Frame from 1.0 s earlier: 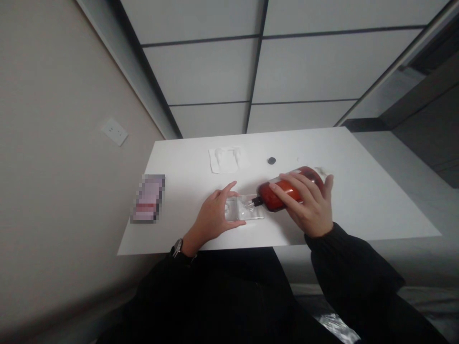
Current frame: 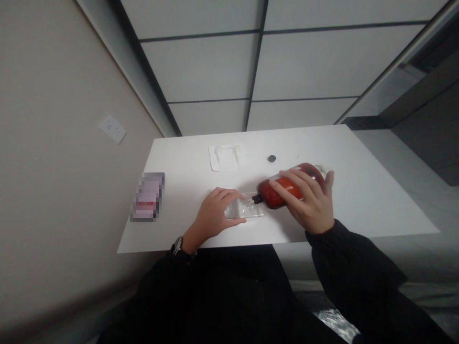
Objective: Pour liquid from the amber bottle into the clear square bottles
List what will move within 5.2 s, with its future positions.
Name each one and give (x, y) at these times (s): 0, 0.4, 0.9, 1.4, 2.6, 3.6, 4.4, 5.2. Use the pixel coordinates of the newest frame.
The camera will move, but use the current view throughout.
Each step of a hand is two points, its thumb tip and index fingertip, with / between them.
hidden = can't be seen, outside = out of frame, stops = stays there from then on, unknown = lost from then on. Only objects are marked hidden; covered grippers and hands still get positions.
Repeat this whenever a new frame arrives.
amber bottle: (290, 185) (291, 185) (291, 185) (290, 185) (288, 184) (285, 184) (281, 182) (280, 181)
left hand: (244, 220)/(244, 200) (245, 220)/(243, 204) (242, 219)/(238, 196) (241, 220)/(238, 196) (241, 220)/(237, 196) (245, 221)/(240, 191) (192, 207)/(203, 190) (198, 207)/(204, 191)
right hand: (287, 188)/(270, 180) (287, 188)/(271, 181) (287, 187)/(269, 181) (286, 186)/(269, 181) (286, 186)/(267, 181) (291, 186)/(261, 184) (290, 188)/(257, 185) (286, 187)/(256, 186)

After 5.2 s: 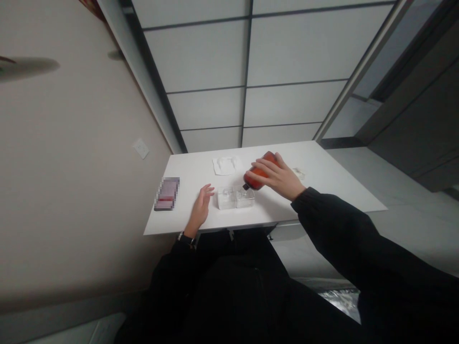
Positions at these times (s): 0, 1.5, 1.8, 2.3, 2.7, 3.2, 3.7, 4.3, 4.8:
amber bottle: (262, 170) (267, 172) (264, 171) (260, 170) (259, 170) (266, 172) (244, 167) (236, 168) (234, 168)
left hand: (208, 192)/(211, 186) (220, 198)/(218, 188) (225, 207)/(219, 187) stops
right hand: (267, 175)/(247, 173) (266, 176)/(252, 170) (266, 174)/(249, 171) (263, 173)/(246, 174) (263, 174)/(243, 175) (265, 177)/(253, 166) (244, 173)/(231, 164) (241, 170)/(223, 172) (237, 174)/(220, 176)

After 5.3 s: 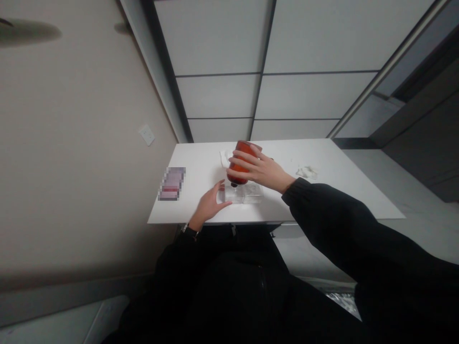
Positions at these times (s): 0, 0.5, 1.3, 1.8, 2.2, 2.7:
amber bottle: (243, 162) (243, 163) (241, 164) (249, 165) (281, 171) (276, 173)
left hand: (231, 202)/(225, 181) (231, 201)/(224, 181) (231, 201)/(225, 182) (230, 202)/(224, 180) (237, 204)/(229, 172) (243, 198)/(244, 167)
right hand: (248, 169)/(225, 172) (246, 171)/(222, 176) (245, 173)/(223, 179) (255, 169)/(233, 166) (271, 177)/(283, 160) (269, 179)/(275, 166)

